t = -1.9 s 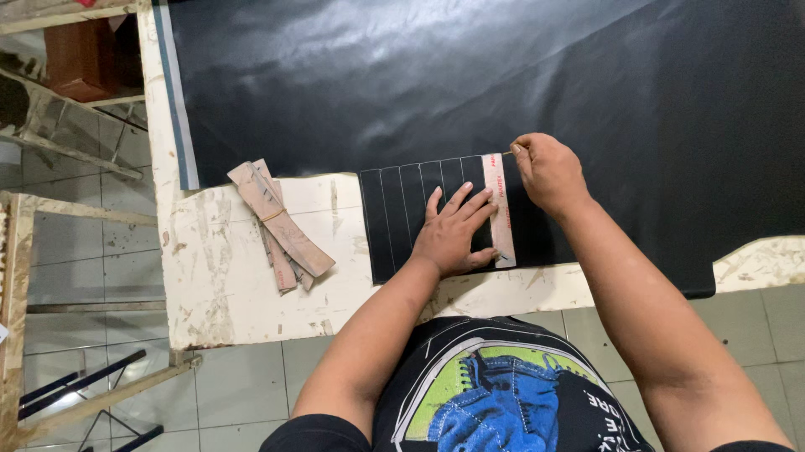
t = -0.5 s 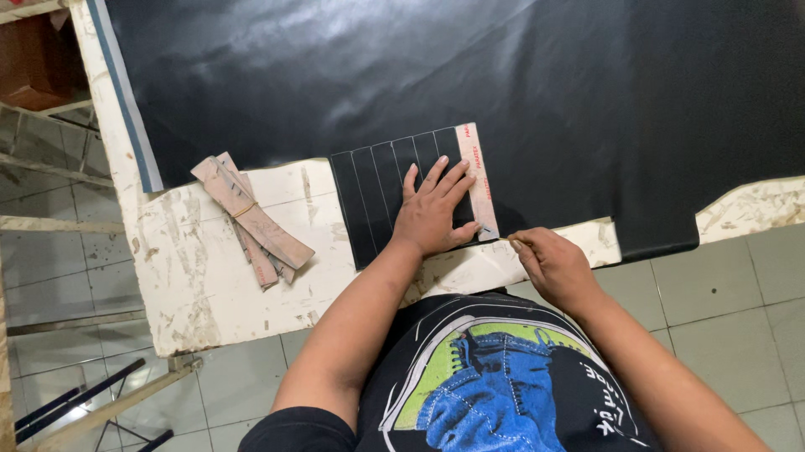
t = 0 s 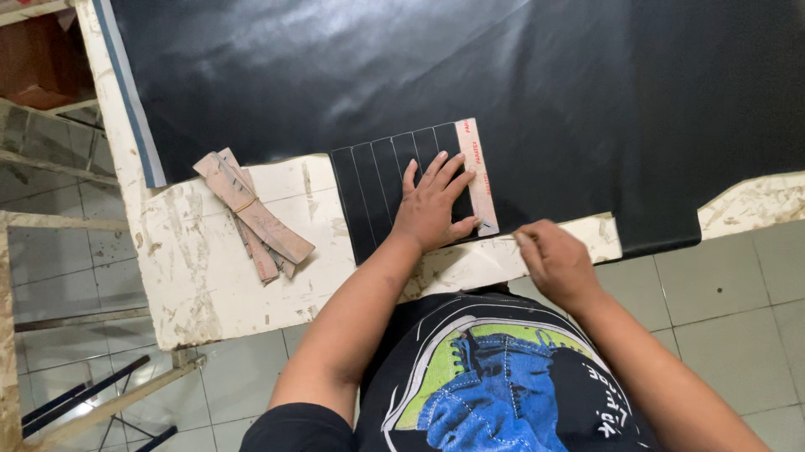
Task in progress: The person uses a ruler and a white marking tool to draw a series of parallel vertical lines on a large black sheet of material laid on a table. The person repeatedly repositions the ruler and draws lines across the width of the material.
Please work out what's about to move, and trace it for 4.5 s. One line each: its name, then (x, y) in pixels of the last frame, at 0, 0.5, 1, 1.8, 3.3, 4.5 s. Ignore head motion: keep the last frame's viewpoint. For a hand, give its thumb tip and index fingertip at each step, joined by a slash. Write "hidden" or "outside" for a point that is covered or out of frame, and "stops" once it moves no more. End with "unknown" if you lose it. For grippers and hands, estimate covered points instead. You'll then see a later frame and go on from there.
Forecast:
tan cardboard ruler strip with red print: (478, 177) (494, 171) stops
thin marking pen: (513, 235) hidden hidden hidden (488, 113) (525, 218)
left hand: (478, 223)/(473, 171) (497, 219)/(486, 162) (497, 216)/(488, 165) (497, 216)/(488, 165) (499, 218)/(494, 177) (496, 219)/(494, 173)
right hand: (519, 238)/(521, 236) (515, 229)/(517, 196) (513, 228)/(516, 198) (513, 229)/(514, 200) (491, 99)/(488, 105) (530, 221)/(530, 216)

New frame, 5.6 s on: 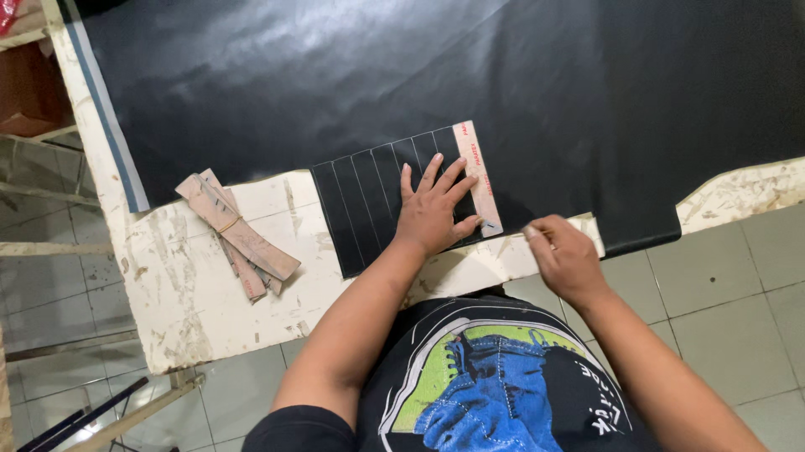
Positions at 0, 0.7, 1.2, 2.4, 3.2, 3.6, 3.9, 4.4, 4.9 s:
tan cardboard ruler strip with red print: (478, 178) (498, 173) stops
thin marking pen: (519, 234) hidden hidden hidden (498, 118) (488, 114) (497, 111) (498, 116) (525, 202)
left hand: (480, 222)/(475, 176) (493, 211)/(489, 166) (493, 211)/(487, 167) (497, 220)/(486, 167) (500, 218)/(491, 172) stops
right hand: (528, 231)/(529, 230) (519, 225)/(518, 199) (516, 225)/(515, 200) (518, 225)/(514, 201) (504, 109)/(498, 113) (490, 102)/(492, 104) (497, 102)/(500, 102) (501, 111)/(502, 111) (531, 209)/(531, 202)

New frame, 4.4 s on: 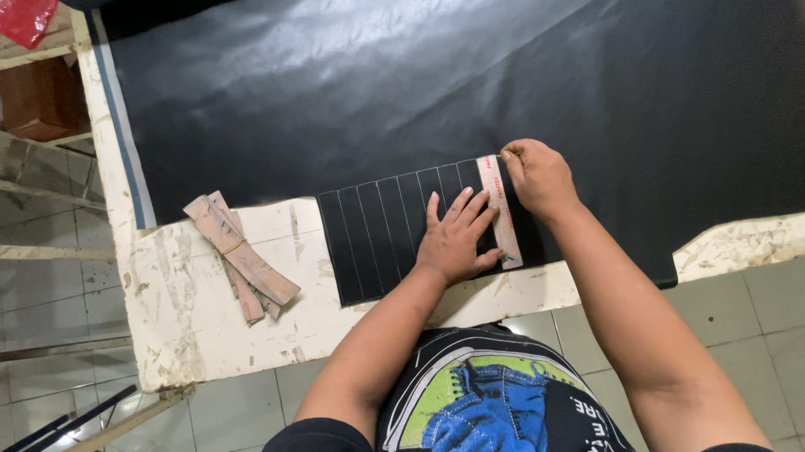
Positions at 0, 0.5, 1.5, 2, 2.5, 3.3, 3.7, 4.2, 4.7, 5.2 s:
tan cardboard ruler strip with red print: (501, 211) (498, 211) (497, 210) (498, 209) (514, 206) stops
thin marking pen: (502, 154) (525, 239) (515, 270) (588, 241) hidden hidden hidden hidden hidden hidden
left hand: (500, 254)/(494, 207) (499, 254)/(493, 206) (499, 253)/(493, 206) (499, 253)/(492, 204) (497, 239)/(493, 193) (512, 241)/(506, 196) (518, 247)/(509, 198) stops
right hand: (505, 150)/(506, 150) (531, 246)/(531, 240) (522, 278)/(522, 270) (589, 247)/(580, 241) (535, 252)/(528, 219) (536, 252)/(530, 219) (535, 253)/(529, 215) (537, 255)/(529, 218) (539, 255)/(531, 219) (540, 238)/(534, 214)

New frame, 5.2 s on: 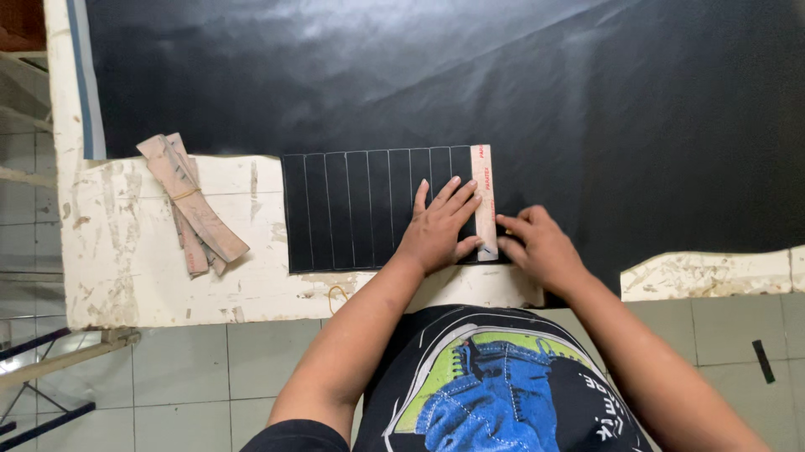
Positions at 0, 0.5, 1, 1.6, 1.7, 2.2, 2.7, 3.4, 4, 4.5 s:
tan cardboard ruler strip with red print: (484, 202) (484, 203) (484, 204) (485, 203) (485, 202) (485, 202) (485, 201) (524, 208) (506, 202) (500, 202)
thin marking pen: hidden (487, 140) (496, 141) (502, 223) (505, 252) (506, 260) (489, 263) hidden hidden hidden
left hand: (481, 242)/(479, 196) (481, 243)/(488, 209) (482, 244)/(487, 210) (481, 244)/(486, 209) (481, 244)/(487, 209) (481, 243)/(486, 210) (479, 244)/(484, 210) (471, 236)/(471, 195) (492, 238)/(492, 185) (490, 238)/(491, 189)
right hand: (500, 237)/(500, 213) (493, 122)/(487, 127) (497, 131)/(499, 129) (507, 229)/(509, 221) (510, 256)/(511, 248) (514, 267)/(514, 262) (496, 267)/(496, 263) (532, 220)/(546, 214) (519, 238)/(519, 198) (514, 240)/(513, 200)

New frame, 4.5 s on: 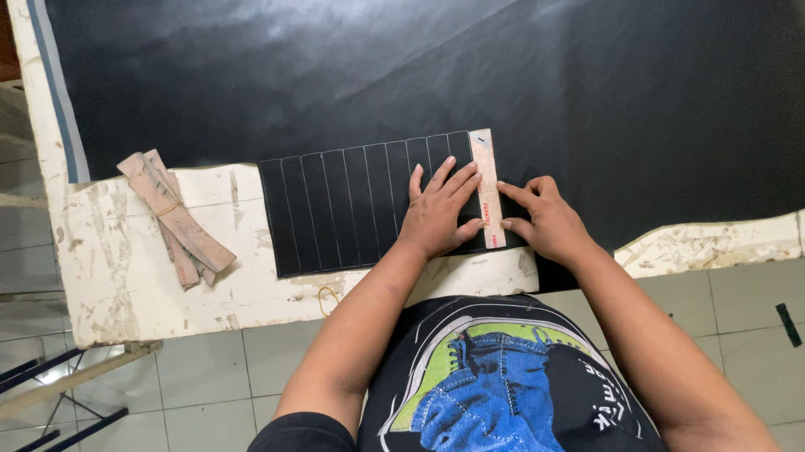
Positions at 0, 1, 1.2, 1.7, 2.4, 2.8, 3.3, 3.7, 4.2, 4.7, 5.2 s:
thin marking pen: hidden hidden hidden (493, 128) (498, 125) (498, 130) (513, 228) (505, 192) (515, 243) (503, 252) hidden
right hand: (505, 226)/(502, 185) (505, 231)/(503, 185) (513, 206)/(521, 166) (497, 114)/(492, 121) (501, 115)/(502, 115) (502, 129)/(503, 127) (520, 235)/(520, 229) (512, 193)/(512, 189) (522, 253)/(522, 246) (505, 260)/(503, 254) (547, 238)/(545, 238)

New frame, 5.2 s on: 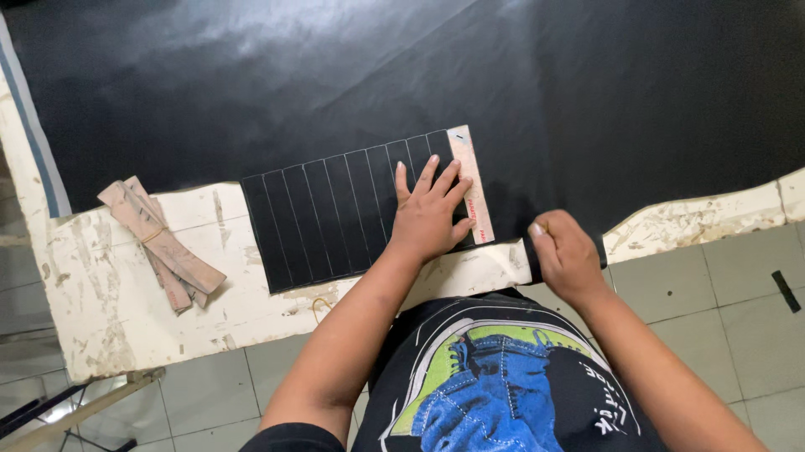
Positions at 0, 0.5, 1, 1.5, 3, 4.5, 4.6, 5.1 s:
tan cardboard ruler strip with red print: (470, 183) (492, 179) stops
thin marking pen: hidden hidden hidden hidden (495, 118) (525, 240) (519, 240) (538, 239)
left hand: (471, 224)/(468, 181) (493, 218)/(482, 169) (491, 220)/(480, 170) (490, 220)/(480, 172) (496, 224)/(491, 180) stops
right hand: (536, 228)/(534, 229) (512, 238)/(512, 207) (510, 238)/(509, 206) (510, 240)/(510, 207) (492, 105)/(495, 104) (528, 246)/(526, 241) (523, 247)/(519, 241) (545, 239)/(545, 237)

